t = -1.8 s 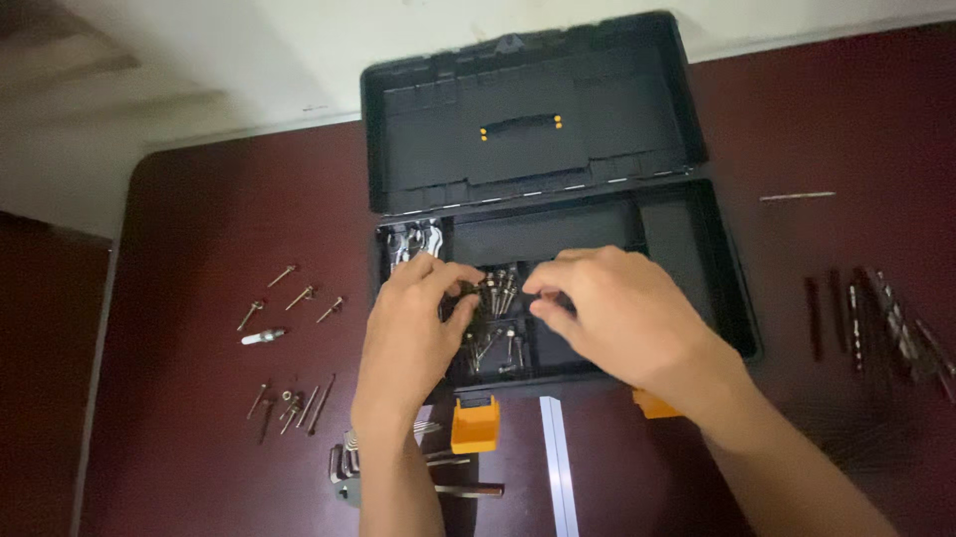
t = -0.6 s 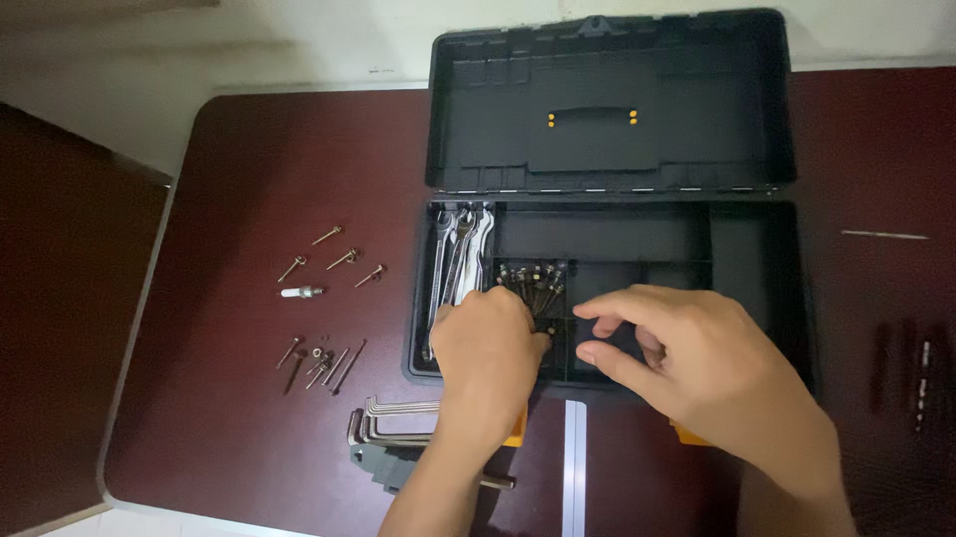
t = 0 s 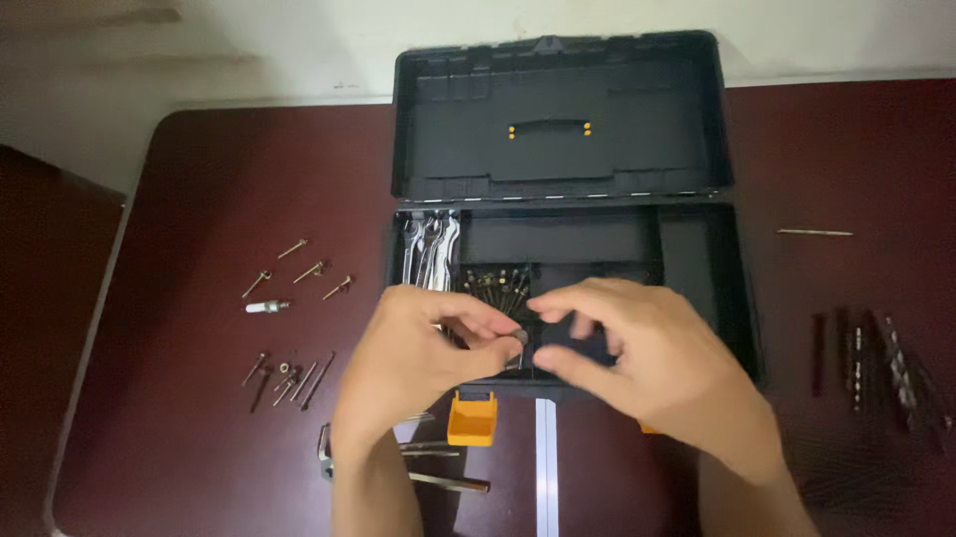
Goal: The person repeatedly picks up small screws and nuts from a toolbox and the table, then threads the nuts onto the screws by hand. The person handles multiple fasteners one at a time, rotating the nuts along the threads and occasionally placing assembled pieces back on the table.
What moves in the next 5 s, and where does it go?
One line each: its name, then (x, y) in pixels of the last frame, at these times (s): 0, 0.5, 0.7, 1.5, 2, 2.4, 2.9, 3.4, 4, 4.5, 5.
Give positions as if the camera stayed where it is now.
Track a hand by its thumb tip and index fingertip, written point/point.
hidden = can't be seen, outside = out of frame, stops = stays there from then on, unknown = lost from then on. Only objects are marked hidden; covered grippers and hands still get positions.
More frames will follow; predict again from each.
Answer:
dark metal bolt: (517, 337) (541, 311) (544, 307) (543, 323) (547, 322) (556, 334) (549, 340) stops
small dark nut: hidden (530, 312) (533, 307) (531, 323) (537, 322) (538, 330) (540, 339) hidden hidden hidden (537, 337)
left hand: (510, 349)/(506, 330) (520, 332)/(522, 293) (535, 328)/(532, 289) (543, 340)/(541, 300) (542, 338)/(536, 300) (547, 346)/(541, 318) (548, 362)/(543, 317) (536, 358)/(539, 324) (544, 350)/(545, 325) (551, 357)/(542, 326) (541, 353)/(527, 317)
right hand: (535, 359)/(533, 303) (562, 331)/(561, 298) (568, 324)/(571, 293) (566, 335)/(569, 304) (571, 332)/(577, 305) (568, 339)/(573, 316) (568, 350)/(573, 327) (572, 345)/(573, 325) (564, 337)/(564, 316) (563, 340)/(563, 319) (561, 348)/(561, 315)

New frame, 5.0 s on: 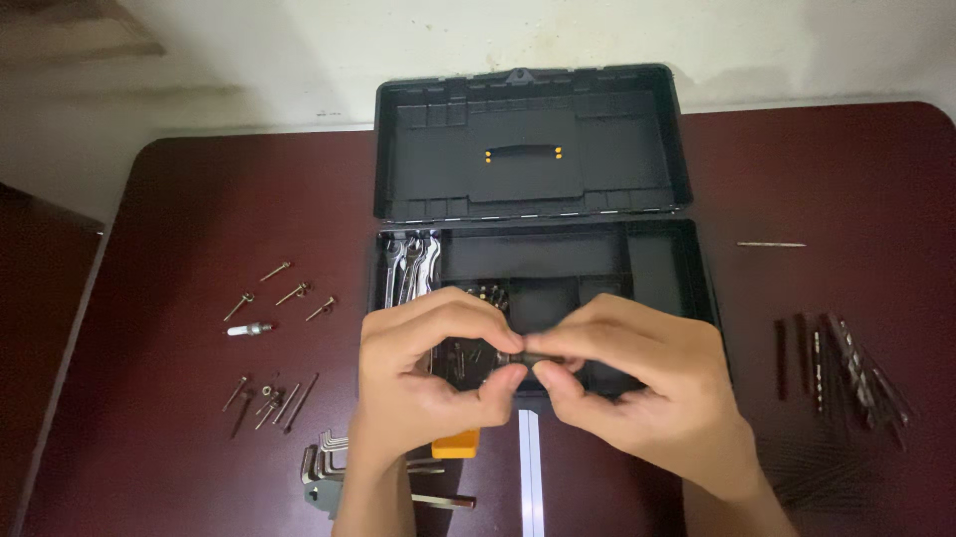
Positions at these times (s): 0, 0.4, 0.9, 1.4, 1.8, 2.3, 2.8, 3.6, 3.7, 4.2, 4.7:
left hand: (519, 373)/(503, 340) (525, 369)/(513, 349) (531, 371)/(517, 333) (535, 370)/(525, 343) (531, 371)/(522, 341) (531, 371)/(524, 348) (515, 363)/(501, 332) (515, 360)/(503, 326) (515, 363)/(502, 329) (524, 369)/(508, 332) (526, 363)/(513, 335)
right hand: (537, 368)/(536, 336) (544, 355)/(544, 333) (542, 358)/(552, 336) (543, 355)/(552, 337) (541, 355)/(553, 339) (538, 354)/(546, 337) (540, 354)/(550, 318) (543, 351)/(554, 327) (547, 355)/(551, 330) (554, 349)/(562, 327) (549, 346)/(557, 324)

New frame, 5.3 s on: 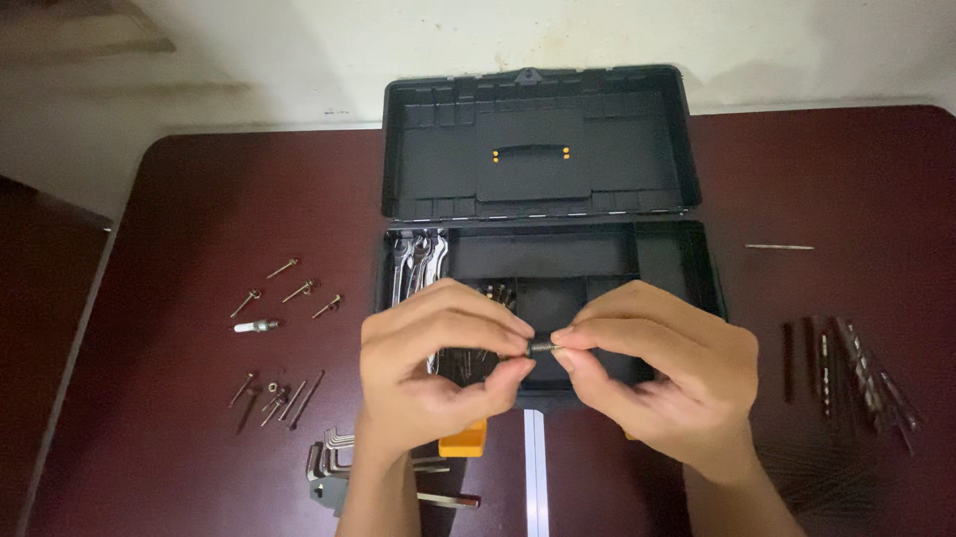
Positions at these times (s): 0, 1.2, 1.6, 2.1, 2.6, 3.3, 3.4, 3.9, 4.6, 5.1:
left hand: (527, 359)/(511, 337) (539, 366)/(522, 336) (539, 366)/(522, 336) (539, 366)/(524, 344) (541, 365)/(526, 343) (541, 366)/(525, 347) (543, 370)/(526, 343) (540, 369)/(523, 339) stops

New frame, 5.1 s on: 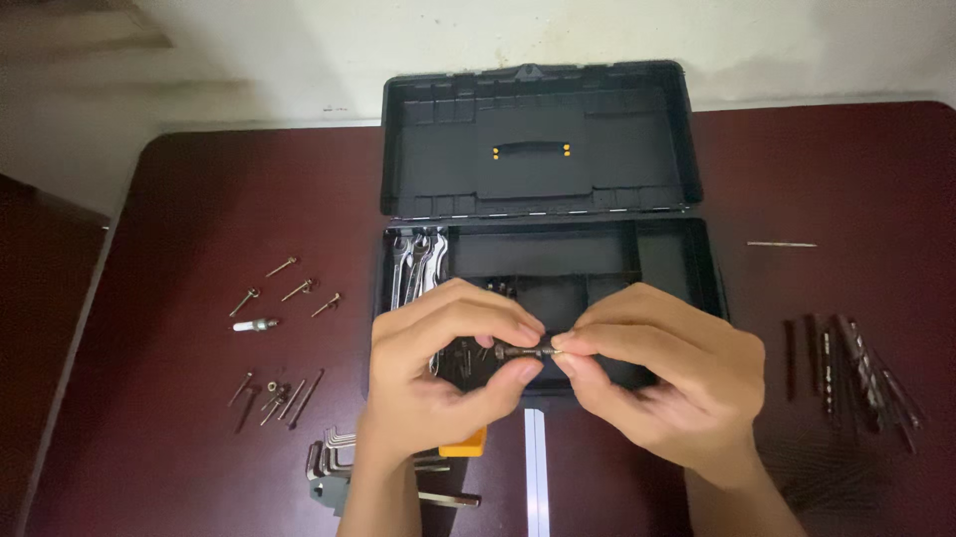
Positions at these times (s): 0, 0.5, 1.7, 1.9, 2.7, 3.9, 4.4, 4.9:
dark metal bolt: (526, 352) (541, 342) (535, 349) (538, 351) (541, 344) (534, 338) (533, 336) (538, 327)
small dark nut: (536, 352) (538, 342) (536, 349) (540, 351) (547, 345) (543, 336) (563, 333) (548, 320)
left hand: (535, 364)/(520, 328) (524, 354)/(514, 332) (520, 362)/(515, 339) (520, 362)/(510, 341) (521, 357)/(512, 338) (518, 349)/(509, 329) (516, 350)/(503, 329) (534, 381)/(510, 339)
right hand: (560, 346)/(569, 324) (560, 374)/(571, 311) (538, 360)/(542, 337) (540, 385)/(562, 293) (541, 358)/(555, 311) (543, 348)/(554, 312) (563, 346)/(583, 312) (544, 355)/(563, 321)

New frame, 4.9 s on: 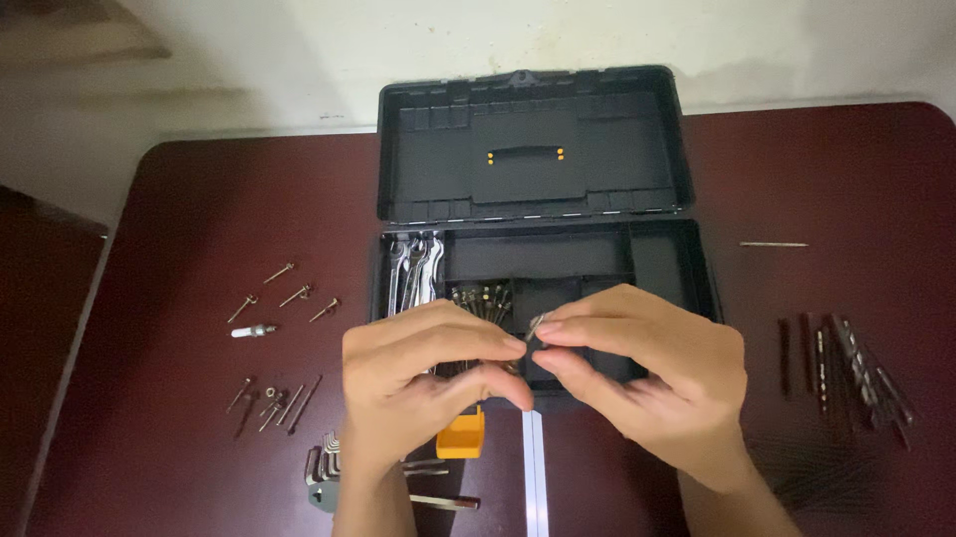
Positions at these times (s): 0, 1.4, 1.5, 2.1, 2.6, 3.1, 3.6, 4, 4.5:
dark metal bolt: (532, 328) (519, 308) (517, 316) (514, 343) (524, 324) (510, 332) (430, 312) (287, 266) (255, 264)
small dark nut: (542, 321) (554, 303) (555, 303) (539, 307) (538, 319) hidden hidden hidden hidden
left hand: (529, 381)/(504, 340) (506, 333)/(510, 300) (506, 329)/(511, 293) (504, 320)/(520, 297) (508, 326)/(509, 308) (494, 333)/(490, 310) (396, 330)/(378, 305) (283, 278)/(268, 259) (263, 264)/(263, 242)
right hand: (538, 355)/(556, 321) (574, 306)/(559, 284) (575, 304)/(562, 286) (557, 328)/(549, 298) (552, 340)/(552, 304) (518, 351)/(521, 312) (448, 319)/(448, 288) (303, 258)/(303, 257) (326, 249)/(324, 246)

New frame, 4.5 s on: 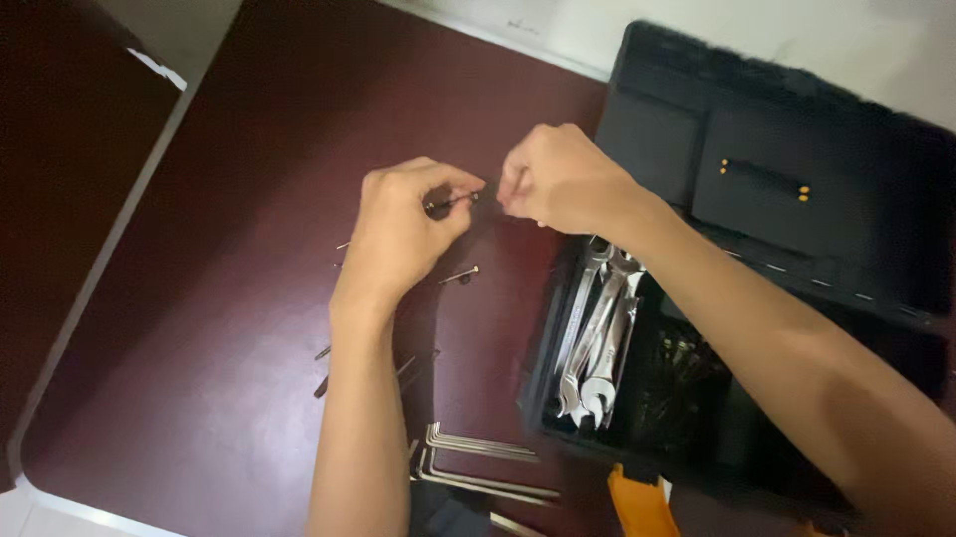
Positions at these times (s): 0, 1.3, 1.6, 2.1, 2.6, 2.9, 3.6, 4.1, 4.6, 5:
dark metal bolt: (453, 200) (487, 224) (503, 229) (538, 241) stops
metal screw with nut: hidden hidden hidden hidden hidden hidden hidden hidden (706, 369) (894, 463)
left hand: (463, 205)/(476, 180) (492, 227)/(489, 203) (530, 241)/(518, 224) (711, 407)/(700, 388) (755, 430)/(742, 385) (744, 422)/(737, 385) (729, 390)/(714, 366) (706, 368)/(688, 348) (722, 386)/(701, 357) (905, 501)/(920, 447)
right hand: (515, 206)/(510, 200) (498, 194)/(499, 195) (561, 254)/(566, 245) (739, 421)/(741, 407) (697, 434)/(691, 420) (698, 437)/(693, 420) (692, 428)/(687, 421) (697, 414)/(683, 393) (739, 425)/(719, 384) (863, 468)/(880, 444)

